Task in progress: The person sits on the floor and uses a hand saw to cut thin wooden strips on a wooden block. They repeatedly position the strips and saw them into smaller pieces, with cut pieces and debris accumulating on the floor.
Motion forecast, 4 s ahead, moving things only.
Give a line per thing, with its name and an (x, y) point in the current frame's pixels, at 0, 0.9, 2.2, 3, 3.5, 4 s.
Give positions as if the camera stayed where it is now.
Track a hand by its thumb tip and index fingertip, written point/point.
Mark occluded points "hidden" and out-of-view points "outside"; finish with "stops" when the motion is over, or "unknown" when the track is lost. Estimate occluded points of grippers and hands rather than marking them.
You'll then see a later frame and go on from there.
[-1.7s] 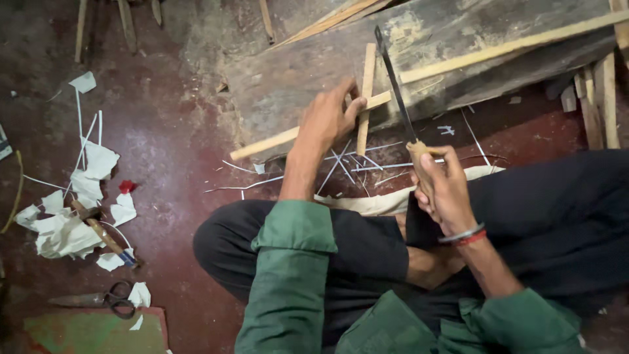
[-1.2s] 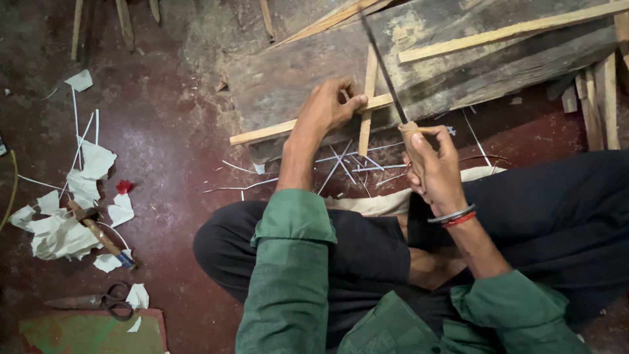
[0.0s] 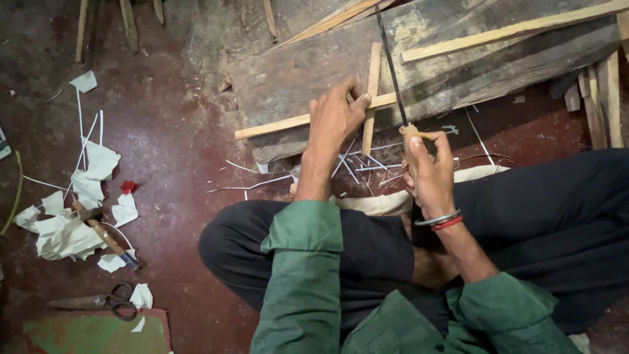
hand saw with wooden handle: (399, 102) (398, 103) (399, 110) (477, 150) (565, 90) (422, 5)
medium-length pale wooden strip: (316, 117) (316, 117) (316, 119) (338, 121) (369, 99) (368, 91)
long pale wooden strip: (521, 29) (521, 29) (521, 29) (521, 29) (521, 29) (543, 18)
left hand: (367, 99)/(357, 95) (368, 98)/(357, 99) (369, 101)/(358, 99) (385, 115)/(380, 107) (382, 117)/(364, 107) (368, 147)/(365, 144)
right hand: (415, 140)/(415, 141) (415, 138)/(417, 140) (409, 129)/(410, 135) (496, 208)/(487, 197) (526, 165)/(536, 137) (469, 48)/(475, 7)

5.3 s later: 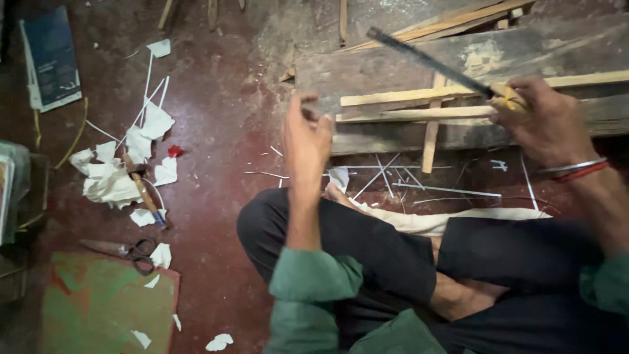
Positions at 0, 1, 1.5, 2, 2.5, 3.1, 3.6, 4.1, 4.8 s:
hand saw with wooden handle: (462, 79) (466, 70) (534, 50) (525, 71) (532, 64) (562, 65) (562, 63) (586, 63) (582, 61)
medium-length pale wooden strip: (417, 115) (417, 115) (417, 115) (427, 108) (423, 103) (429, 102) (431, 106) (433, 103) (434, 101)
long pale wooden strip: (521, 87) (524, 77) (545, 94) (546, 108) (539, 106) (537, 101) (539, 102) (541, 97) (544, 98)
left hand: (324, 120)/(312, 99) (330, 126)/(340, 89) (334, 124)/(341, 82) (355, 128)/(344, 79) (404, 110)/(425, 82) (411, 109)/(432, 80) (415, 110)/(435, 86) (408, 104)/(426, 76) (407, 103)/(419, 81)
right hand: (491, 117)/(514, 88) (494, 114)/(521, 91) (564, 99)/(589, 68) (558, 110)/(586, 80) (567, 113)/(572, 84) (548, 104)/(535, 95) (536, 88)/(537, 107) (526, 98)/(524, 106) (536, 106)/(541, 101)

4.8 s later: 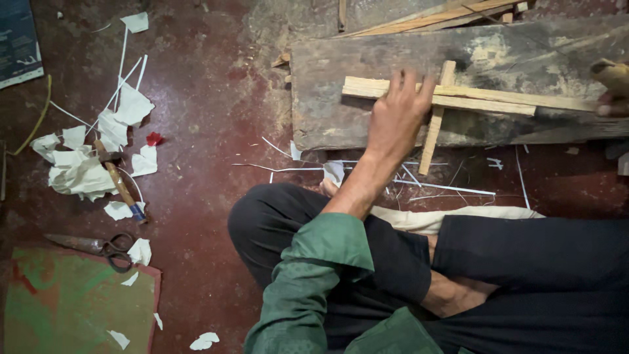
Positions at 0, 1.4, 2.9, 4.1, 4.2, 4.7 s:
hand saw with wooden handle: (590, 65) (580, 55) (417, 116) (405, 114) (404, 111) (495, 119)
medium-length pale wooden strip: (438, 100) (442, 100) (390, 119) (373, 121) (371, 120) (368, 116)
long pale wooden strip: (545, 100) (550, 101) (532, 102) (520, 103) (520, 102) (516, 101)
short flat wooden stick: (436, 118) (436, 118) (402, 128) (426, 110) stops
left hand: (409, 101)/(424, 79) (409, 103)/(418, 87) (399, 163)/(376, 154) (432, 127)/(430, 90) (434, 125)/(434, 96) (432, 121)/(434, 96)
right hand: (539, 109)/(543, 104) (553, 107)/(555, 108) (483, 122)/(480, 105) (478, 120)/(470, 101) (478, 120)/(470, 100) (488, 153)/(510, 140)

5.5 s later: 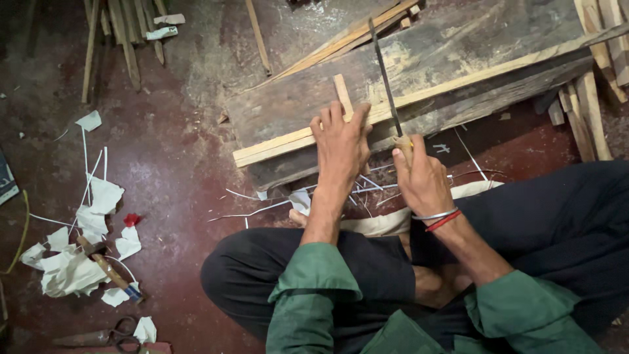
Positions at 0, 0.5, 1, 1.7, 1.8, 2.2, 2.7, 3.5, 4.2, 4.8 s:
hand saw with wooden handle: (393, 108) (394, 108) (396, 108) (397, 121) (395, 117) (397, 115) (394, 110) (424, 101) (425, 98) (390, 96)
medium-length pale wooden strip: (314, 139) (315, 139) (315, 138) (317, 141) (314, 139) (316, 138) (313, 138) (317, 139) (262, 119) (272, 126)
left hand: (368, 126)/(367, 103) (365, 128)/(367, 104) (359, 133)/(367, 104) (360, 132)/(367, 101) (361, 134)/(368, 105) (361, 132)/(369, 104) (360, 128)/(366, 103) (359, 134)/(368, 110) (296, 93)/(299, 75) (382, 120)/(378, 101)
right hand: (397, 150)/(407, 136) (396, 151)/(404, 142) (398, 149)/(404, 143) (401, 155)/(404, 147) (398, 151)/(401, 144) (397, 150)/(404, 147) (397, 146)/(403, 143) (424, 149)/(423, 153) (423, 145)/(424, 151) (398, 138)/(405, 132)

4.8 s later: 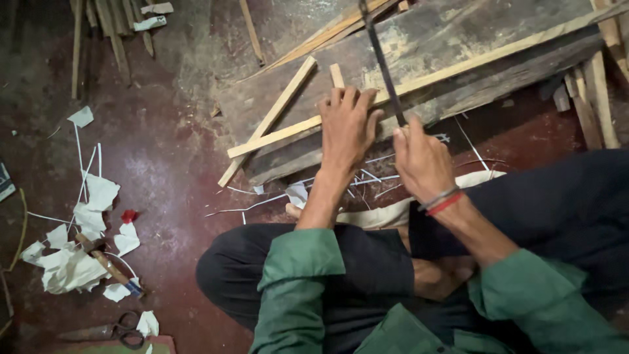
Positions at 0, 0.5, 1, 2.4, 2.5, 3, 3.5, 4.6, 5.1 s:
hand saw with wooden handle: (389, 87) (383, 72) (388, 94) (387, 73) (393, 106) (393, 89) (398, 121) (398, 109) (394, 98)
right hand: (398, 131)/(406, 124) (389, 115)/(401, 117) (390, 125)/(402, 120) (390, 120)/(400, 120) (393, 126)/(405, 107) (401, 131)/(408, 128) (396, 142)/(404, 134) (403, 152)/(407, 143) (405, 141)/(414, 139)

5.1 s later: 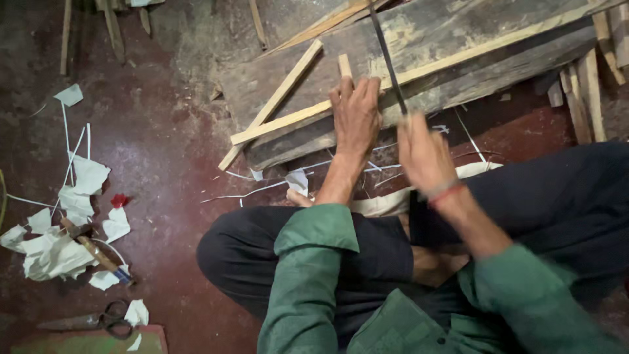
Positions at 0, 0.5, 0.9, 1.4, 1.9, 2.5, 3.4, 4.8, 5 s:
hand saw with wooden handle: (396, 87) (394, 75) (404, 116) (400, 90) (392, 75) (405, 120) (405, 124) (404, 109) (402, 120)
long pale wooden strip: (428, 70) (426, 74) (430, 86) (427, 74) (419, 71) (425, 91) (434, 89) (424, 84) (424, 86)
right hand: (406, 129)/(414, 128) (396, 124)/(400, 117) (399, 138)/(405, 128) (403, 129)/(411, 117) (395, 123)/(402, 121) (399, 145)/(406, 132) (401, 147)/(405, 145) (399, 142)/(401, 129) (395, 149)/(398, 141)

